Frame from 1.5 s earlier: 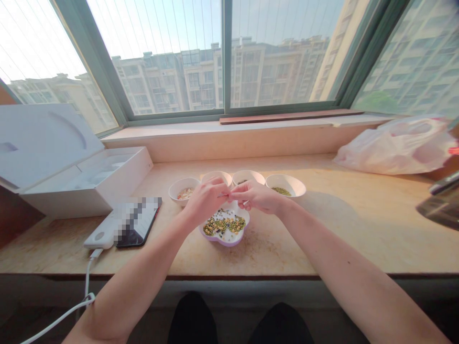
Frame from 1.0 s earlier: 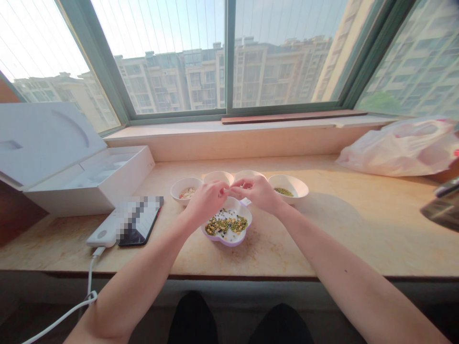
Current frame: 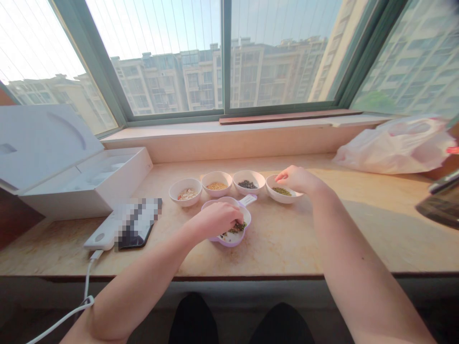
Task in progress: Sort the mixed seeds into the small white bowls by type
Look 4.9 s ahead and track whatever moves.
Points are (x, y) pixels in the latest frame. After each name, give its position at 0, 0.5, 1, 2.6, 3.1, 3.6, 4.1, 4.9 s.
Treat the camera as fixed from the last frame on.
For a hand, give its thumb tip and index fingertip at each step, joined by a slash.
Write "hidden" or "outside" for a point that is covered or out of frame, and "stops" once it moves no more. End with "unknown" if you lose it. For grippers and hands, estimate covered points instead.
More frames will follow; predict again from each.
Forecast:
pinch of green seeds: hidden (234, 210) (233, 200) (234, 182) (255, 171) (275, 184) hidden hidden
pinch of green seeds: hidden hidden hidden hidden hidden (237, 204) (234, 184) (235, 183)
left hand: (233, 220)/(238, 228) (230, 218)/(241, 216) (230, 205)/(240, 202) (226, 220)/(232, 227) (220, 215)/(237, 220) (229, 209)/(245, 211) (227, 192)/(239, 186) (226, 205)/(231, 204)
right hand: (280, 185)/(275, 185) (275, 182)/(272, 181) (253, 180)/(250, 181) (233, 188)/(231, 186) (257, 173)/(258, 175) (279, 188)/(274, 187) (241, 181)/(240, 186) (232, 183)/(234, 185)

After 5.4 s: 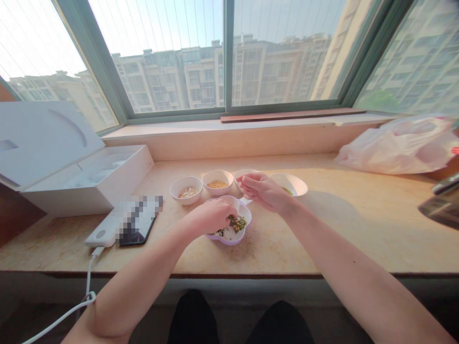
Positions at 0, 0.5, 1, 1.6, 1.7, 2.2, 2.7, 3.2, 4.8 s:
pinch of green seeds: (240, 181) (242, 180) (259, 166) (273, 177) hidden hidden hidden hidden hidden
left hand: (227, 219)/(228, 226) (229, 213)/(236, 221) (229, 211)/(234, 219) (217, 182)/(220, 186) (215, 180)/(219, 184) (214, 181)/(217, 176) (212, 178)/(216, 173) (211, 178)/(216, 174) (215, 178)/(217, 184)
right hand: (241, 179)/(240, 186) (242, 181)/(241, 185) (256, 165)/(258, 170) (275, 182)/(271, 182) (261, 177)/(257, 178) (213, 236)/(209, 225) (216, 216)/(216, 220) (219, 215)/(217, 218) (220, 227)/(217, 220)

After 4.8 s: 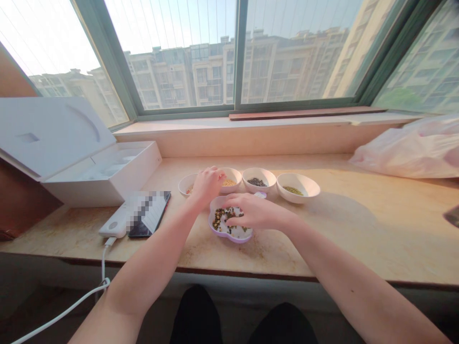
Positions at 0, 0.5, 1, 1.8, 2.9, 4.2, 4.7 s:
pinch of green seeds: hidden hidden hidden hidden hidden (244, 209) (240, 179)
left hand: (223, 175)/(224, 181) (225, 176)/(226, 180) (227, 176)/(228, 180) (232, 181)/(233, 186) unknown
right hand: (227, 224)/(224, 217) (233, 221)/(227, 224) (224, 225)/(227, 224) (224, 216)/(223, 220) (271, 167)/(272, 166) (284, 175)/(281, 173) (238, 190)/(238, 181)

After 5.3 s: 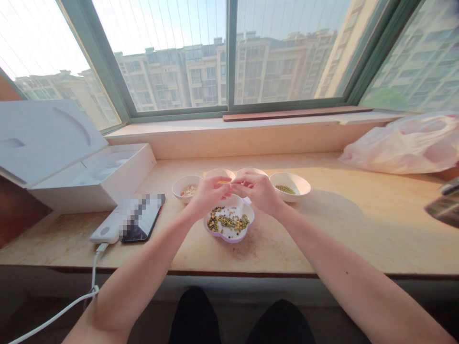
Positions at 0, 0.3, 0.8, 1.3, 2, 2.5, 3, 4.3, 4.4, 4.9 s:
pinch of green seeds: (232, 185) (236, 184) (239, 182) (261, 164) (277, 176) hidden hidden hidden hidden hidden
pinch of green seeds: hidden hidden hidden hidden (229, 183) (228, 183) (234, 185) (245, 175) (245, 175) (264, 165)
left hand: (232, 187)/(233, 186) (226, 217)/(226, 223) (228, 217)/(229, 224) (229, 212)/(237, 218) (235, 185)/(231, 182) (232, 178)/(226, 179) (235, 185)/(235, 180) (232, 215)/(233, 223) (233, 215)/(233, 222) (232, 217)/(237, 216)
right hand: (230, 186)/(230, 189) (235, 184)/(232, 190) (240, 183)/(234, 188) (260, 166)/(259, 169) (279, 181)/(278, 183) (230, 188)/(228, 182) (231, 184)/(231, 186) (247, 173)/(247, 182) (247, 173)/(246, 182) (266, 165)/(266, 169)

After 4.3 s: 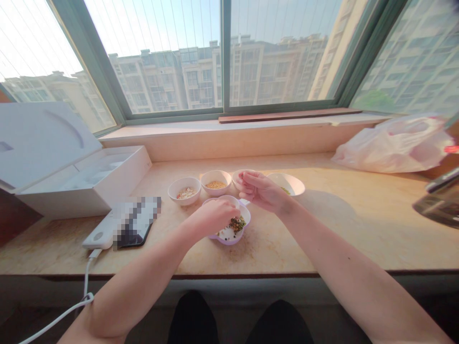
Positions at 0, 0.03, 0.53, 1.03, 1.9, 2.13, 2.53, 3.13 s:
pinch of green seeds: (240, 177) (240, 177) (260, 166) (274, 182) hidden hidden hidden hidden
pinch of green seeds: hidden hidden (230, 211) (231, 195) (227, 189) (228, 189) (223, 189) (236, 183)
left hand: (229, 217)/(230, 224) (229, 216)/(230, 224) (229, 218)/(233, 217) (234, 193)/(236, 194) (231, 184)/(228, 180) (231, 185)/(229, 180) (222, 191)/(225, 193) (218, 220)/(221, 227)
right hand: (242, 175)/(242, 183) (242, 174)/(242, 183) (261, 166)/(261, 170) (278, 184)/(277, 185) (225, 191)/(226, 188) (224, 190)/(225, 191) (227, 188)/(226, 189) (236, 185)/(234, 186)

